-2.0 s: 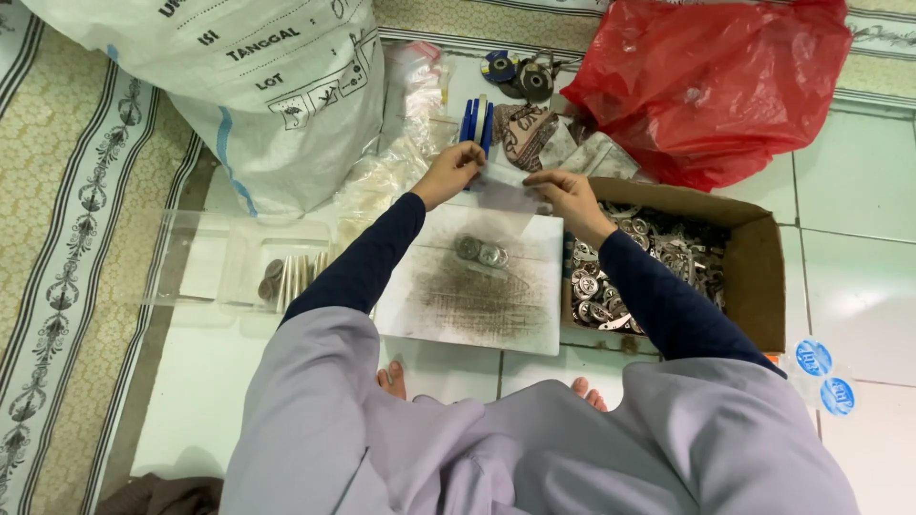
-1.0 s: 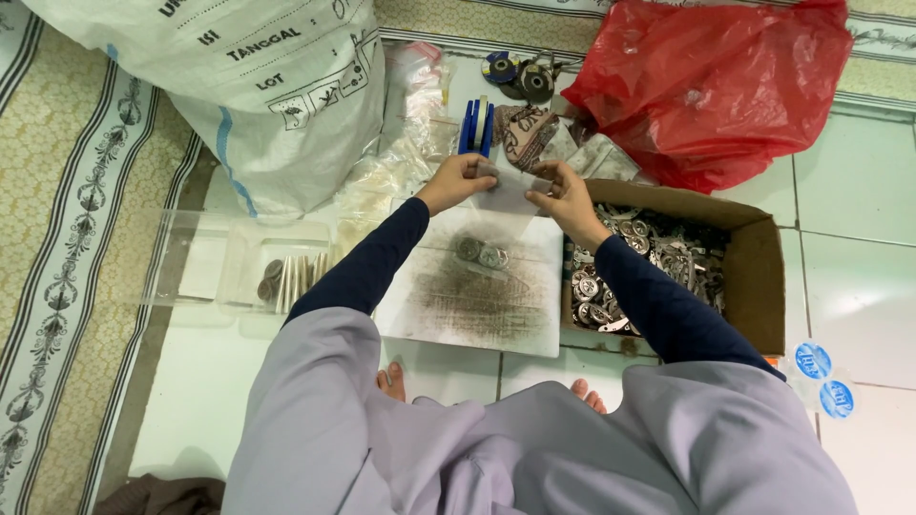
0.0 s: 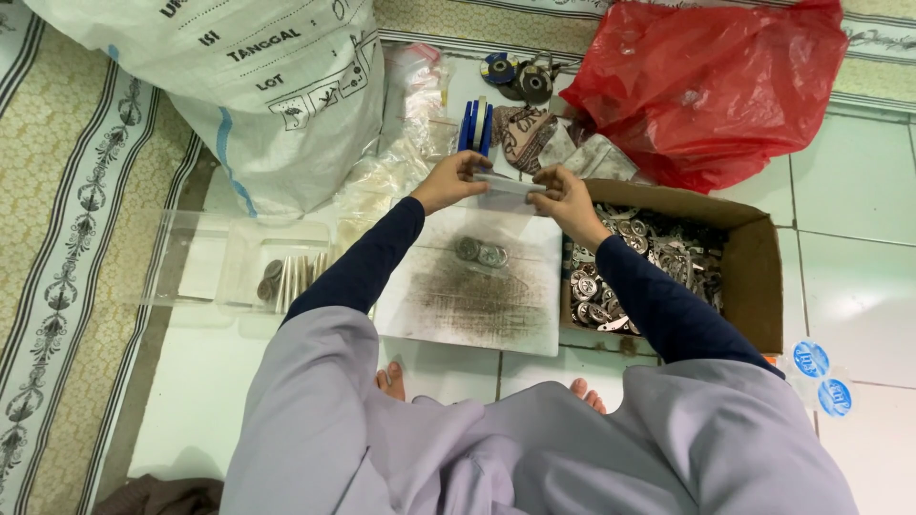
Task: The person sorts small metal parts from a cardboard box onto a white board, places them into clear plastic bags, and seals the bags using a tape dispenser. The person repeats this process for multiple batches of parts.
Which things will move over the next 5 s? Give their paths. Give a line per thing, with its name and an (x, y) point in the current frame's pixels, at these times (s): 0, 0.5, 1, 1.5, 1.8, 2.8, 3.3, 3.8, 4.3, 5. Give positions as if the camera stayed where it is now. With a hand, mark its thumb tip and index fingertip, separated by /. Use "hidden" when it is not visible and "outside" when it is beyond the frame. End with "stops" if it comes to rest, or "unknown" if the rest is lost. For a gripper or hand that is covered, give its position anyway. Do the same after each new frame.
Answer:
left hand: (489, 188)/(491, 163) (479, 189)/(483, 185) (487, 194)/(488, 177) (479, 195)/(486, 192) (484, 199)/(491, 182) (484, 204)/(488, 190) (482, 208)/(480, 202) (489, 209)/(488, 201) (481, 220)/(486, 215) (482, 215)/(482, 206)
right hand: (528, 197)/(533, 178) (533, 201)/(522, 195) (521, 204)/(526, 189) (529, 215)/(517, 205) (523, 212)/(521, 194) (523, 215)/(524, 204) (516, 220)/(514, 211) (516, 220)/(514, 209) (513, 233)/(511, 223) (517, 224)/(516, 212)

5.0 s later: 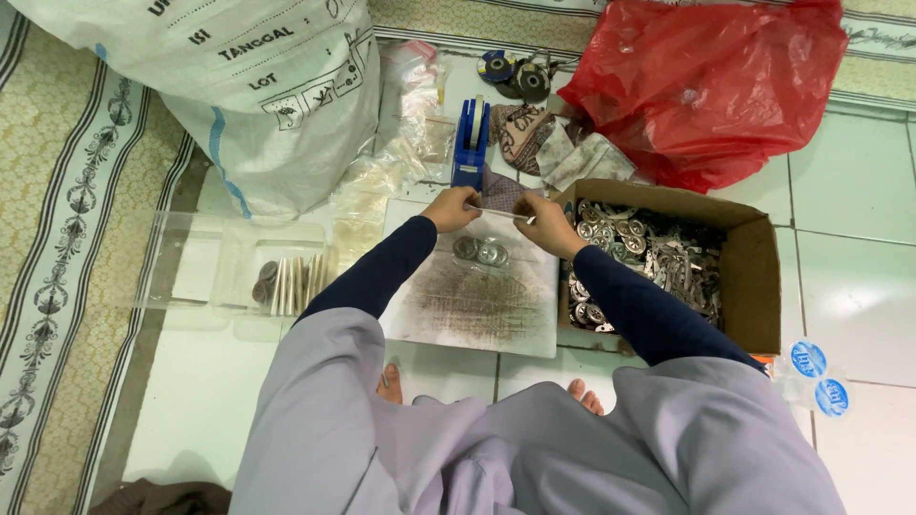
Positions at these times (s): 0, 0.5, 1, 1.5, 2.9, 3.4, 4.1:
clear plastic bag of metal parts: (488, 233) (487, 237) (489, 235) (488, 239) (504, 215) (500, 217) (498, 220)
left hand: (480, 212)/(480, 204) (480, 222)/(482, 219) (479, 214)/(481, 203) (486, 221)/(487, 209) (494, 184)/(493, 193) (499, 188)/(496, 193) (492, 177)/(487, 192)
right hand: (515, 221)/(515, 210) (510, 228)/(511, 221) (510, 226)/(510, 215) (510, 229)/(509, 221) (519, 193)/(514, 189) (516, 200)/(514, 191) (519, 202)/(511, 189)

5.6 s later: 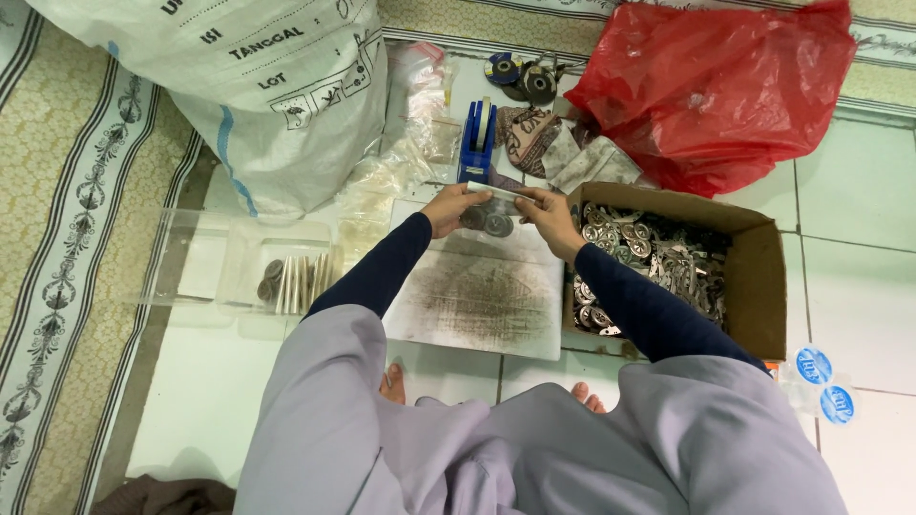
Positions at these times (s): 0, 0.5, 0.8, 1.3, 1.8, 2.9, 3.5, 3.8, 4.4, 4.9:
clear plastic bag of metal parts: (491, 213) (447, 198) (419, 151) (409, 163) (413, 163) (421, 166) (423, 167) (423, 166) (457, 174) (473, 181)
left hand: (493, 194)/(490, 196) (443, 176)/(441, 178) (405, 131)/(406, 134) (395, 146)/(396, 148) (399, 144)/(400, 150) (410, 146)/(411, 150) (413, 146)/(413, 152) (412, 145)/(413, 150) (449, 154)/(451, 162) (470, 157)/(474, 168)
right hand: (515, 198)/(513, 188) (511, 167)/(515, 173) (498, 171)/(501, 170) (486, 157)/(491, 161) (490, 159)/(496, 162) (486, 185)/(502, 184) (486, 192)/(498, 187) (497, 200)/(508, 196) (491, 161)/(492, 154) (482, 167)/(482, 158)

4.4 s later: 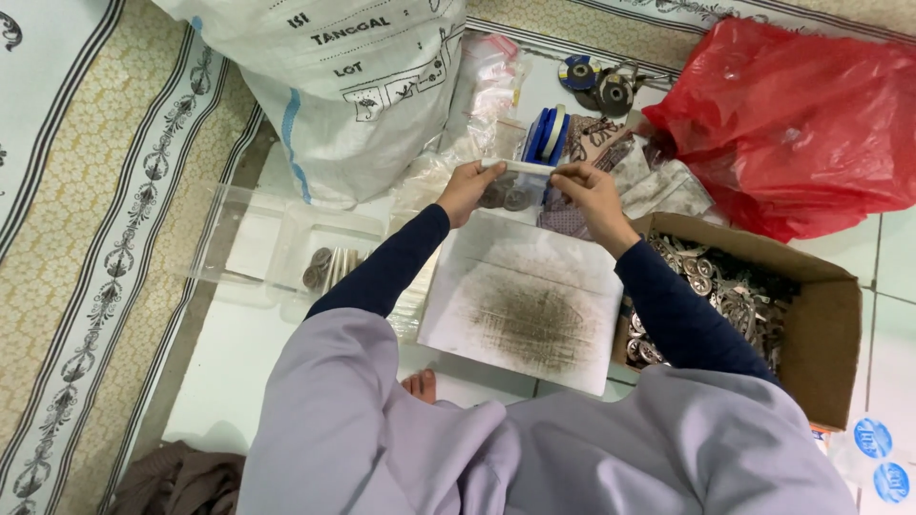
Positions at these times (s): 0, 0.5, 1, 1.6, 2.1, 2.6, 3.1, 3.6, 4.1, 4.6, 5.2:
clear plastic bag of metal parts: (512, 187) (531, 203) (546, 199) (580, 199) (591, 202) (579, 209) (579, 206) (563, 210) (512, 205) (412, 219) (312, 243)
left hand: (507, 164)/(506, 172) (532, 174)/(532, 184) (543, 166)/(544, 179) (584, 175)/(575, 174) (589, 172)/(581, 169) (579, 180)/(574, 184) (577, 185)/(573, 174) (569, 199)/(565, 187) (528, 202)/(518, 190) (419, 213)/(408, 209) (324, 243)/(316, 248)
right hand: (553, 180)/(553, 171) (543, 186)/(544, 176) (553, 182)/(558, 173) (581, 181)/(621, 175) (603, 182)/(636, 149) (582, 187)/(585, 181) (591, 184)/(594, 176) (574, 190)/(574, 182) (526, 194)/(525, 187) (431, 202)/(430, 194) (337, 240)/(323, 213)

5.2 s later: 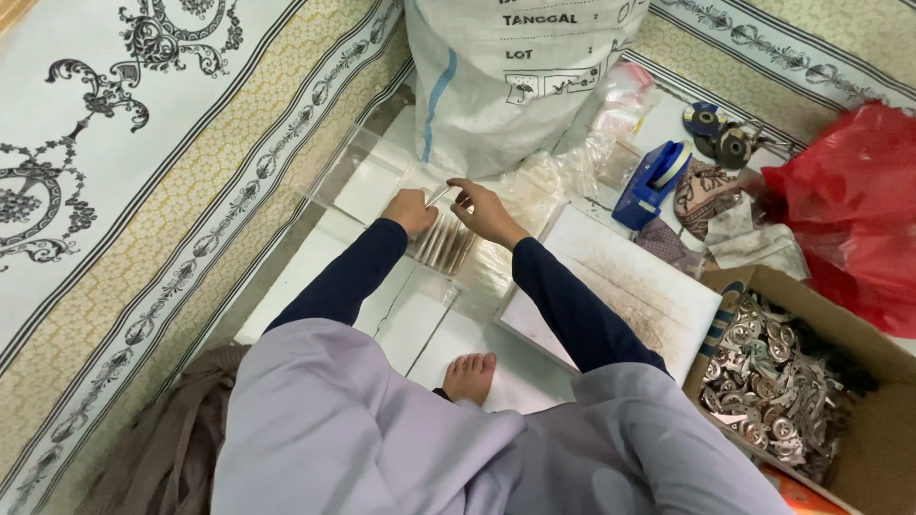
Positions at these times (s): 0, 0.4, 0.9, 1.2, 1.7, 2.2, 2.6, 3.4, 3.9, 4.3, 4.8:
clear plastic bag of metal parts: (437, 203) (426, 221) (425, 214) (428, 215) (436, 219) (439, 217) (446, 219) (462, 221) (478, 244) stops
left hand: (433, 209)/(421, 213) (424, 234)/(415, 238) (429, 224)/(414, 223) (425, 227)/(411, 221) (437, 234)/(432, 234) (435, 233)/(428, 228) (448, 239)/(440, 238) (458, 217)/(452, 200) (577, 241)/(581, 210) (734, 326)/(753, 293) (799, 406)/(838, 389)
right hand: (453, 208)/(448, 180) (433, 231)/(446, 226) (442, 221)/(448, 220) (444, 230)/(445, 221) (450, 225)/(446, 219) (454, 222)/(458, 215) (454, 218)/(462, 214) (469, 220)/(469, 203) (584, 256)/(588, 225) (738, 352)/(761, 324) (845, 413)/(856, 400)

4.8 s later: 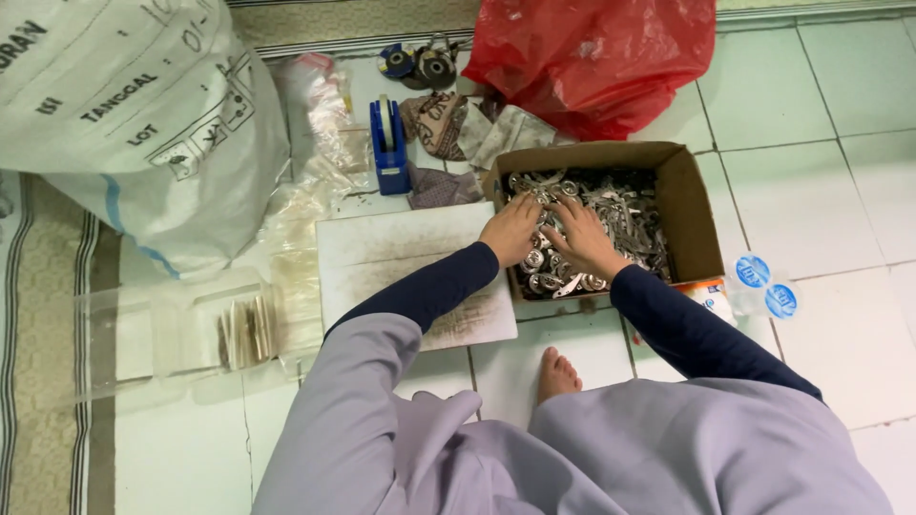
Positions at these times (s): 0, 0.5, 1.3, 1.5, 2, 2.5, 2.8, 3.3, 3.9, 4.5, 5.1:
small bunch of round metal parts: hidden hidden hidden hidden (495, 225) (492, 227) (496, 229) (489, 220) (488, 213) (479, 204) (390, 252)
left hand: (531, 239)/(539, 204) (478, 261)/(480, 251) (487, 252)/(476, 261) (494, 238)/(479, 251) (490, 219)/(483, 232) (494, 227)/(477, 237) (494, 235)/(486, 240) (489, 227)/(486, 230) (494, 218)/(486, 225) (487, 213)/(482, 216) (393, 253)/(398, 257)
right hand: (540, 226)/(545, 207) (543, 256)/(540, 227) (525, 272)/(521, 259) (523, 264)/(528, 265) (518, 224)/(518, 229) (517, 230)/(526, 206) (513, 236)/(515, 230) (509, 222)/(500, 221) (496, 246)/(496, 234) (483, 235)/(490, 230) (408, 256)/(406, 253)

